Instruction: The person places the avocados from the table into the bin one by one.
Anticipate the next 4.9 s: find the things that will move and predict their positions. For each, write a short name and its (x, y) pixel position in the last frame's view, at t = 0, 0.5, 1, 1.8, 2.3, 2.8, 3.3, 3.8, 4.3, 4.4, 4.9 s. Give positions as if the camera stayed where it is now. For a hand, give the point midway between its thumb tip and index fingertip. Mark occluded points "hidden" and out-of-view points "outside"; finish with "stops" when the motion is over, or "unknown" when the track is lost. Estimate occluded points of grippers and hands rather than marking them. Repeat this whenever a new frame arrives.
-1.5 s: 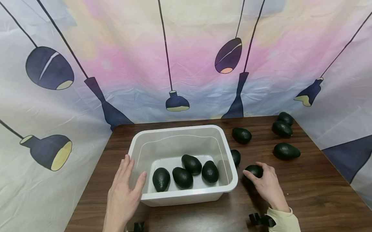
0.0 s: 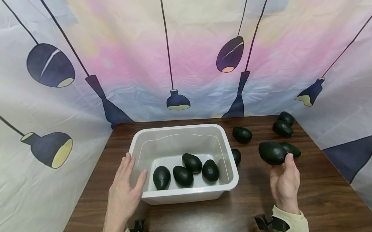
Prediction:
dark green avocado: (273, 153) (276, 151) (266, 148) (245, 141) (225, 148) (199, 181) stops
right hand: (279, 150) (283, 147) (272, 144) (247, 136) (230, 136) (234, 135) (237, 135) (230, 149) (225, 155) stops

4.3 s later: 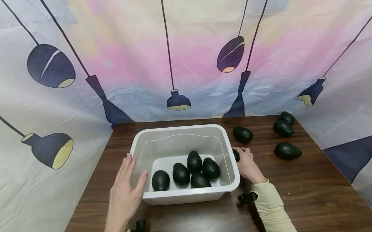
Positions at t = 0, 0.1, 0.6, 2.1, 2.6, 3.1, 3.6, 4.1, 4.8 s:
dark green avocado: (235, 156) (235, 156) (236, 156) (253, 134) (249, 133) (239, 135) (224, 142) (177, 185) (177, 185)
right hand: (226, 155) (226, 155) (227, 154) (249, 134) (246, 135) (235, 140) (221, 145) (228, 144) (282, 132)

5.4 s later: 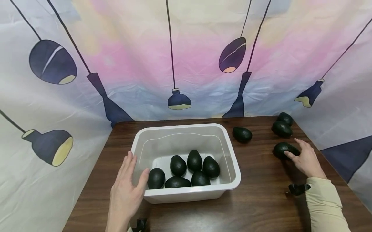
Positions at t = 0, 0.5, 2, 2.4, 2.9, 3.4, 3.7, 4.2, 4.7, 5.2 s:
dark green avocado: (285, 151) (286, 150) (287, 132) (279, 128) (271, 126) (254, 131) (244, 134) (233, 141) (183, 153) (183, 153)
right hand: (287, 144) (281, 148) (283, 131) (274, 127) (266, 126) (247, 131) (238, 136) (226, 143) (229, 142) (247, 124)

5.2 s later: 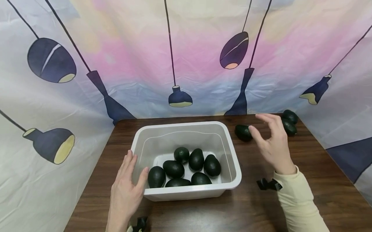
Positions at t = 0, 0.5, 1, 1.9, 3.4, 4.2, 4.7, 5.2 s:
dark green avocado: (244, 133) (244, 133) (244, 133) (244, 133) (253, 108) (247, 109) (232, 119) (188, 179)
right hand: (248, 122) (248, 121) (242, 126) (242, 130) (249, 108) (244, 109) (230, 119) (219, 128)

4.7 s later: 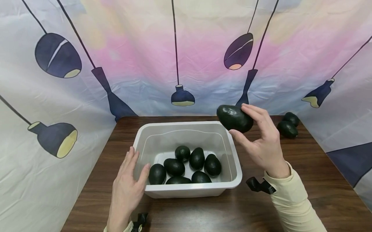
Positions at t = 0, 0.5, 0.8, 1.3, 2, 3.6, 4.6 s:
dark green avocado: (235, 119) (190, 177) stops
dark green avocado: (287, 130) (287, 130) (287, 130) (287, 130) (287, 130) (290, 121) (277, 104)
right hand: (233, 118) (221, 127) (230, 123) (275, 104) (285, 120) (289, 122) (278, 105)

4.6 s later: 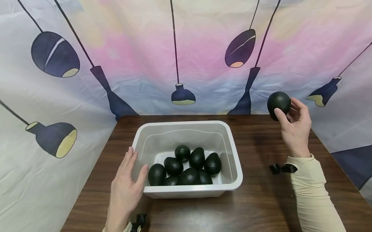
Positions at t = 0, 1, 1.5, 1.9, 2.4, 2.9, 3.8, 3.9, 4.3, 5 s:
dark green avocado: (279, 106) (265, 106) (252, 109) (243, 113) (228, 119) (187, 159) stops
right hand: (281, 105) (266, 107) (253, 111) (244, 114) (231, 120) (224, 126) (273, 106) (281, 106) (293, 116) (290, 118)

